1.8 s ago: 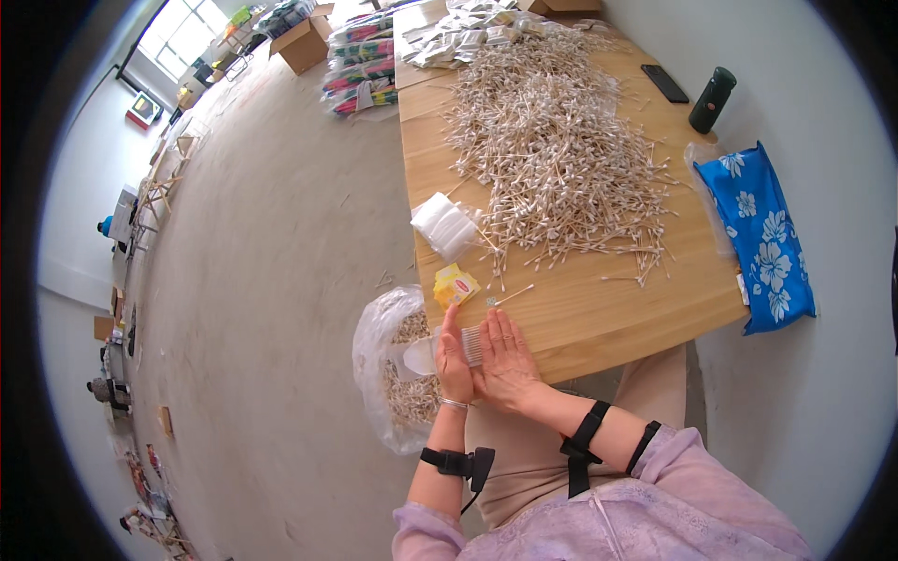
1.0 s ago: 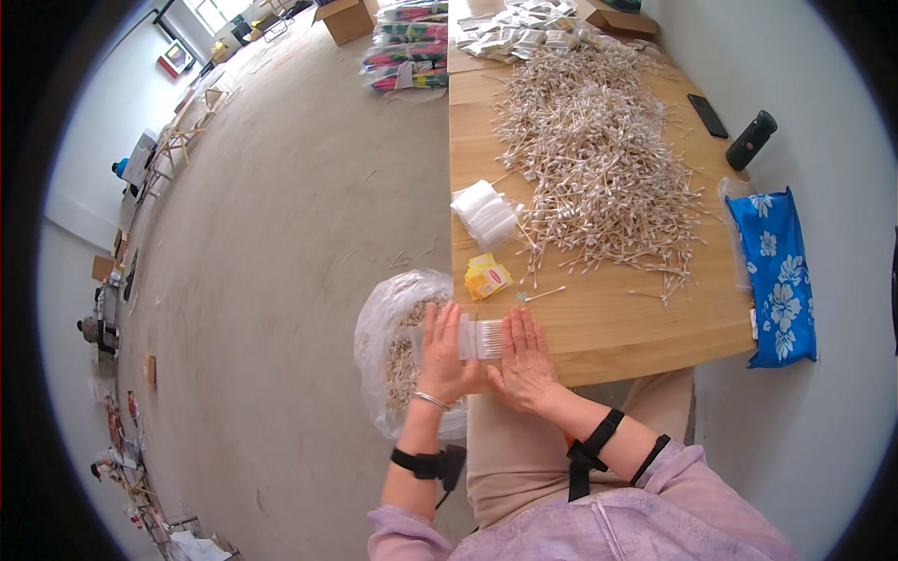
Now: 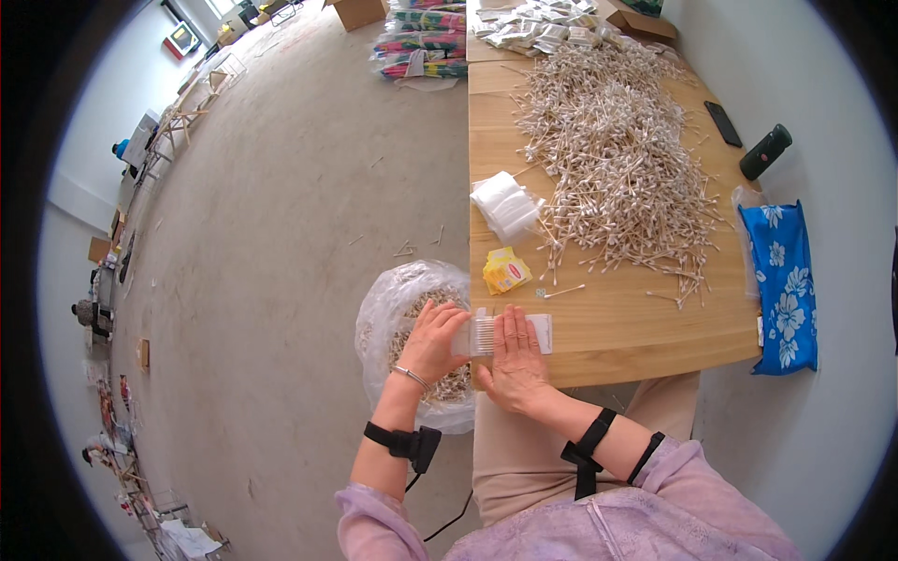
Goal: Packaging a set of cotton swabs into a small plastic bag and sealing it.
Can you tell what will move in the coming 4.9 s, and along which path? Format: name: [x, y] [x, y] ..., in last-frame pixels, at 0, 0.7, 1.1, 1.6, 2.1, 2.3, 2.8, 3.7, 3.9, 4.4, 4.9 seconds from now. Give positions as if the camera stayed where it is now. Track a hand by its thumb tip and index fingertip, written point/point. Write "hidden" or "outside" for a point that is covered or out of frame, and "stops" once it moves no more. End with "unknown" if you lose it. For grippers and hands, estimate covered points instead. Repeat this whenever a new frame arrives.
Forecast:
row of cotton swabs: [485, 335] [456, 337] [458, 337] [474, 335] [473, 335] [473, 336] stops
yellow paper label: [508, 271] [508, 271] [508, 271] [508, 271] [508, 270] [511, 268] [493, 333] [476, 333] stops
left hand: [466, 357]/[469, 315] [431, 325]/[429, 317] [453, 316]/[460, 323] stops
right hand: [481, 369]/[503, 316] [448, 373]/[476, 315] [450, 371]/[472, 315] [480, 368]/[498, 317] [516, 280]/[526, 259] [524, 275]/[533, 273] [491, 337]/[505, 334] [489, 323]/[492, 333] stops

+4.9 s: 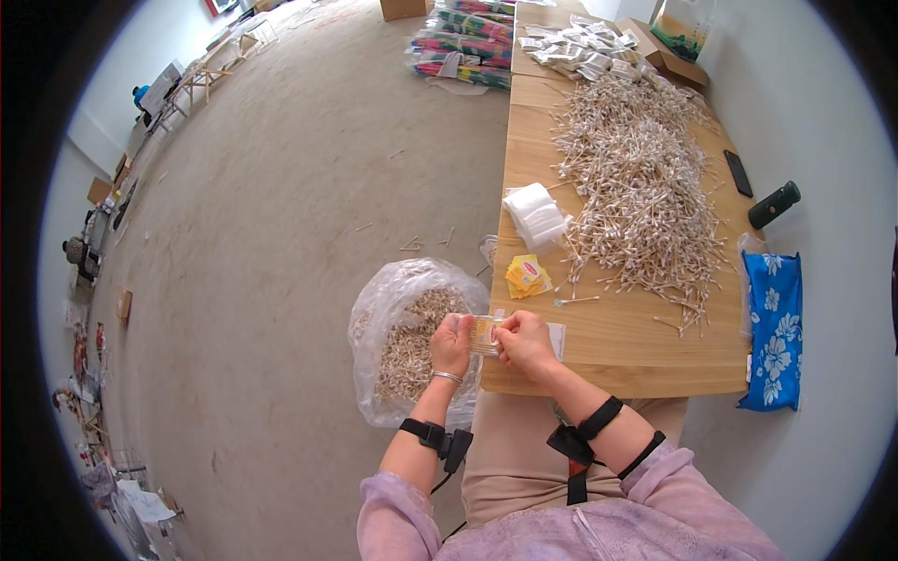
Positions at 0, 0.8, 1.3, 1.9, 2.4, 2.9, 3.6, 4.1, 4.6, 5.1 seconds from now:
left hand: [469, 313]/[468, 326] [469, 314]/[468, 328] [470, 314]/[469, 326] [473, 314]/[468, 324] [472, 313]/[467, 323] [470, 314]/[467, 322] [471, 335]/[470, 321] [463, 329]/[471, 319] [461, 325]/[470, 317] [458, 315]/[469, 313]
right hand: [495, 326]/[500, 331] [496, 331]/[501, 333] [496, 335]/[501, 338] [496, 329]/[503, 333] [495, 332]/[500, 336] [495, 332]/[502, 333] [495, 332]/[501, 334] [501, 328]/[504, 333] [501, 338]/[510, 325] [472, 365]/[508, 313]

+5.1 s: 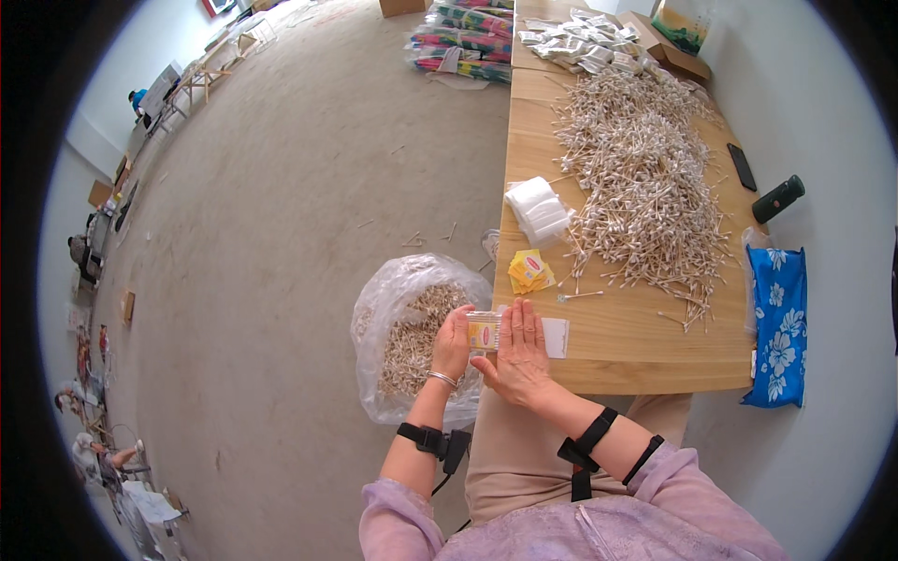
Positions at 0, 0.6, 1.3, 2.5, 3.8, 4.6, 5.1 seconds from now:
row of cotton swabs: hidden hidden [639, 296] [609, 319] [595, 328] [607, 329] [599, 337]
left hand: [461, 311]/[471, 308] [461, 311]/[467, 322] [570, 352]/[571, 323] [578, 305]/[578, 300] [585, 328]/[588, 312] [584, 333]/[587, 325] [584, 343]/[587, 336]
right hand: [474, 361]/[511, 308] [552, 262]/[571, 229] [627, 306]/[632, 288] [631, 330]/[631, 318] [600, 343]/[606, 325] [626, 338]/[628, 330] [626, 327]/[623, 322]

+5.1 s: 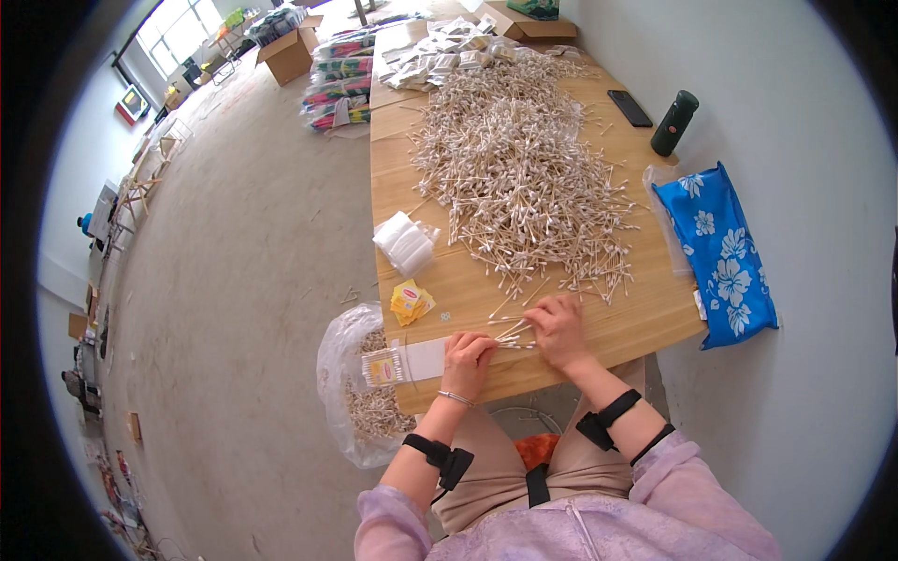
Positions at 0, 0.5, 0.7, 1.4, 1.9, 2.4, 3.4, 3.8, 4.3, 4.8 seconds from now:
row of cotton swabs: [508, 339] [504, 341] [496, 340] [473, 345] [482, 349] [481, 351] [474, 347] [477, 346] stops
left hand: [494, 350]/[493, 343] [493, 351]/[488, 329] [487, 349]/[483, 323] [447, 337]/[441, 316] [444, 336]/[439, 316] [443, 335]/[438, 315] [437, 334]/[441, 315] [434, 332]/[437, 312] [437, 331]/[439, 311] [438, 330]/[445, 310]
right hand: [534, 321]/[529, 317] [551, 303]/[545, 293] [516, 347]/[521, 315] [485, 374]/[489, 325] [505, 366]/[501, 347] [502, 365]/[502, 353] [472, 383]/[478, 330] [484, 357]/[486, 317] [499, 331]/[489, 313] [516, 322]/[508, 300]

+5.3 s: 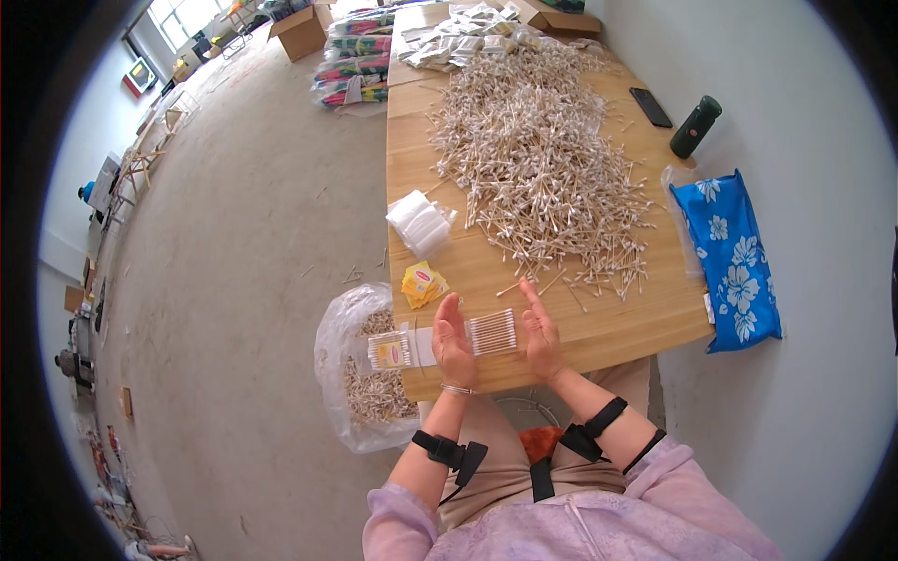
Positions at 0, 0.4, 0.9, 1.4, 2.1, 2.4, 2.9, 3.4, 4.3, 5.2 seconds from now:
row of cotton swabs: [492, 332] [490, 332] [484, 335] [482, 333] [482, 331] [482, 330] [482, 330] [484, 332] [488, 336] [466, 341]
left hand: [441, 318]/[450, 296] [448, 317]/[457, 296] [460, 326]/[461, 302] [505, 382]/[491, 347] [506, 377]/[487, 338] [504, 373]/[486, 334] [505, 365]/[484, 329] [504, 360]/[483, 323] [487, 355]/[477, 316] [442, 328]/[438, 306]
right hand: [522, 312]/[519, 283] [501, 326]/[504, 291] [482, 373]/[497, 315] unknown

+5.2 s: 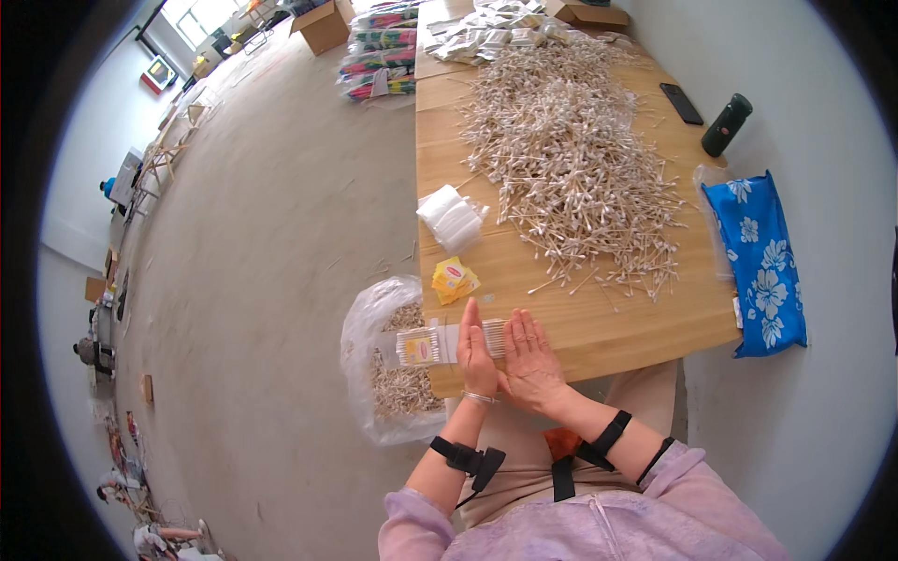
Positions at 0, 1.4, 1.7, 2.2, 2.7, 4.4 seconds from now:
row of cotton swabs: [495, 338] hidden [454, 342] [446, 343] [447, 342] [418, 345]
left hand: [472, 324]/[468, 302] [402, 328]/[400, 322] [408, 329]/[424, 340] [407, 328]/[419, 340] [380, 327]/[406, 314] [527, 334]/[524, 305]

